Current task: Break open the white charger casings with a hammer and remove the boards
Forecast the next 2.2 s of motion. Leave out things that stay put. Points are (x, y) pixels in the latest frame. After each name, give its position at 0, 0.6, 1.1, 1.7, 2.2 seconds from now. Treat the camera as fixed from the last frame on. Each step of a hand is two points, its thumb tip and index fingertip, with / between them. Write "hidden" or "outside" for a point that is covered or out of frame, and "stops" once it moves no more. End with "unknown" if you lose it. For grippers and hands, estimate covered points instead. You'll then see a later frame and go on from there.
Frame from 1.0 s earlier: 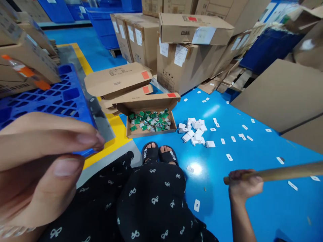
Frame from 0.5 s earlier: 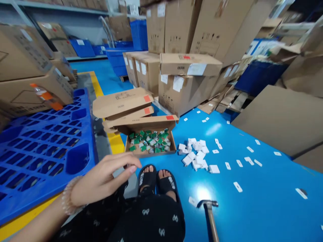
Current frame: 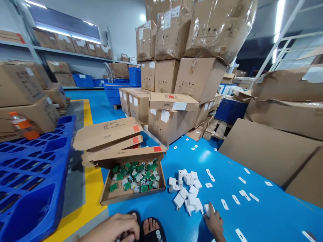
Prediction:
white charger casing: (208, 210) (177, 232) hidden outside (85, 218)
small charger circuit board: hidden (191, 197) (171, 220) (171, 213) hidden
left hand: (137, 234)/(138, 241) (185, 237)/(185, 191) (167, 217)/(169, 210) (152, 217)/(154, 207) (114, 206)/(122, 180)
right hand: (205, 212)/(208, 203) (193, 218)/(189, 208) (180, 238)/(174, 225) (187, 229)/(181, 222) (141, 214)/(156, 166)

